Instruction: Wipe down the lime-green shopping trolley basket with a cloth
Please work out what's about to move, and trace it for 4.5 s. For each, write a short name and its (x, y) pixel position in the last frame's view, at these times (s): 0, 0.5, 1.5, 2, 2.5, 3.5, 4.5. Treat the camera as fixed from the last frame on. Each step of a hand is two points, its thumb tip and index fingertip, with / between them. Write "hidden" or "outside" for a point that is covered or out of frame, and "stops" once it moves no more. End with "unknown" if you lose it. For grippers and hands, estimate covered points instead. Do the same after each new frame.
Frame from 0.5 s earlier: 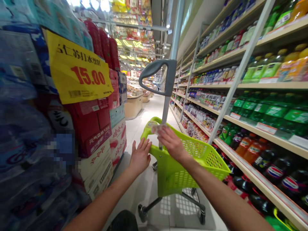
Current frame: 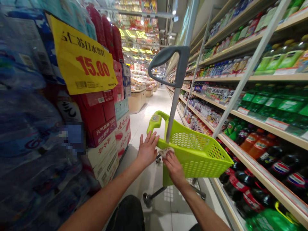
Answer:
lime-green shopping trolley: (189, 151) (188, 147) (184, 142) (179, 142) (180, 142) stops
pale patterned cloth: (165, 153) (171, 142) (174, 144) (201, 143) (209, 145) (165, 129) (178, 131)
left hand: (155, 149)/(159, 136) (161, 150)/(165, 138) (168, 147)/(168, 143) (178, 150)/(177, 134) (174, 145)/(174, 133) (166, 133)/(167, 126) (180, 134)/(181, 133)
right hand: (167, 162)/(161, 159) (175, 148)/(175, 137) (177, 150)/(172, 142) (205, 150)/(201, 144) (209, 151)/(202, 145) (200, 147)/(196, 144) (214, 152)/(218, 142)

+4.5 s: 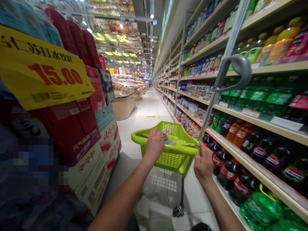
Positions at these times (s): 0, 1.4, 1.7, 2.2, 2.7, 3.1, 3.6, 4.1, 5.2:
lime-green shopping trolley: (168, 148) (166, 150) (166, 151) (167, 150) (167, 148) (162, 151) (164, 151) (164, 150) (163, 147)
pale patterned cloth: (164, 134) (179, 145) (157, 139) (145, 136) (152, 135) (170, 141) (179, 148) (172, 143) (175, 144)
left hand: (166, 137)/(167, 136) (174, 148)/(177, 144) (158, 145)/(162, 140) (142, 140)/(147, 134) (155, 140)/(157, 135) (168, 143)/(170, 141) (173, 150)/(176, 145) (164, 146)/(167, 142) (173, 149)/(178, 143)
right hand: (200, 151)/(202, 140) (192, 156)/(188, 148) (191, 158)/(187, 152) (193, 158)/(189, 151) (194, 159)/(194, 148) (194, 160)/(196, 147) (194, 160)/(196, 148) (191, 161)/(194, 148) (194, 159)/(198, 148)

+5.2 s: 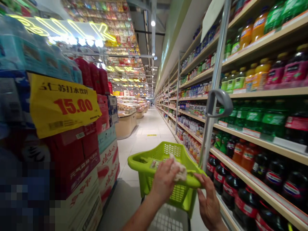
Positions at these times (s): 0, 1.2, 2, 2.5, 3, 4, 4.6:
lime-green shopping trolley: (167, 173) (174, 171) (174, 169) (172, 171) (176, 172) (184, 174) (183, 174)
pale patterned cloth: (178, 169) (198, 164) (201, 157) (204, 171) (196, 169) (199, 165) (207, 160)
left hand: (177, 176)/(182, 168) (169, 177)/(168, 162) (173, 178)/(171, 165) (171, 178)/(169, 165) (165, 178)/(163, 166) (165, 182)/(167, 170) (162, 179)/(163, 169)
right hand: (200, 189)/(203, 174) (198, 172)/(194, 168) (206, 160)/(197, 155) (208, 175)/(200, 164) (199, 173)/(195, 162) (205, 173)/(198, 161) (208, 169)/(202, 158)

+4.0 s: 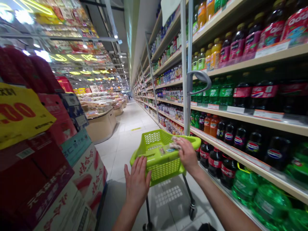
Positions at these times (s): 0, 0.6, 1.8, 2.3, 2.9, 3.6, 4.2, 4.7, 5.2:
lime-green shopping trolley: (163, 157) (162, 157) (158, 167) (157, 168) (157, 167) (159, 168) (158, 169) (160, 165) (164, 167)
pale patterned cloth: (175, 144) (180, 138) (185, 152) (184, 149) (184, 168) (183, 178) (194, 144) (168, 160) (174, 155)
left hand: (147, 170)/(147, 159) (143, 169)/(144, 159) (157, 182)/(156, 162) (160, 184)/(160, 164) (164, 183)/(163, 164) (164, 184)/(162, 164) (155, 183)/(150, 165) unknown
right hand: (180, 150)/(173, 142) (182, 146)/(176, 138) (191, 157)/(182, 149) (187, 158)/(179, 152) (194, 179)/(186, 173) (189, 185)/(182, 182) (196, 152)/(189, 146) (173, 159)/(166, 157) (175, 157)/(169, 154)

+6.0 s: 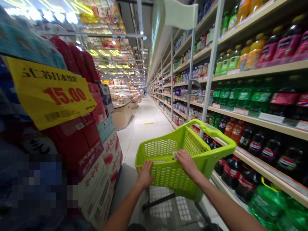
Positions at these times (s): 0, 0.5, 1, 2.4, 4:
lime-green shopping trolley: (179, 162) (183, 162) (187, 161) (177, 159) (179, 161)
pale patterned cloth: (176, 155) (171, 153) hidden (144, 163) (140, 163)
left hand: (151, 178)/(153, 162) (180, 171)/(174, 153) unknown
right hand: (180, 159)/(174, 157) (172, 156)/(172, 148) (190, 161)/(190, 157) (182, 162)/(185, 161) (183, 163)/(185, 162)

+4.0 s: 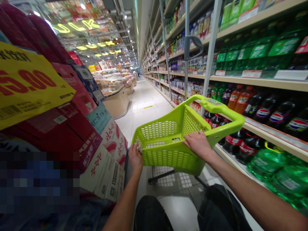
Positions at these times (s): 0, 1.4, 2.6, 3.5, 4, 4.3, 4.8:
lime-green shopping trolley: (179, 140) (179, 138) (179, 155) stops
pale patterned cloth: (139, 148) (192, 131) (193, 165) (160, 209) (155, 195) (154, 204) (154, 201)
left hand: (143, 150)/(144, 141) (194, 138)/(195, 130) (188, 169)/(181, 156) (156, 190)/(159, 191) (141, 190)/(142, 186) (151, 188)/(145, 185) (147, 198)/(153, 195)
right hand: (184, 141)/(187, 140) (197, 136)/(195, 124) (200, 159)/(196, 146) (164, 204)/(162, 189) (167, 192)/(171, 189) (161, 201)/(161, 191) (159, 193)/(162, 182)

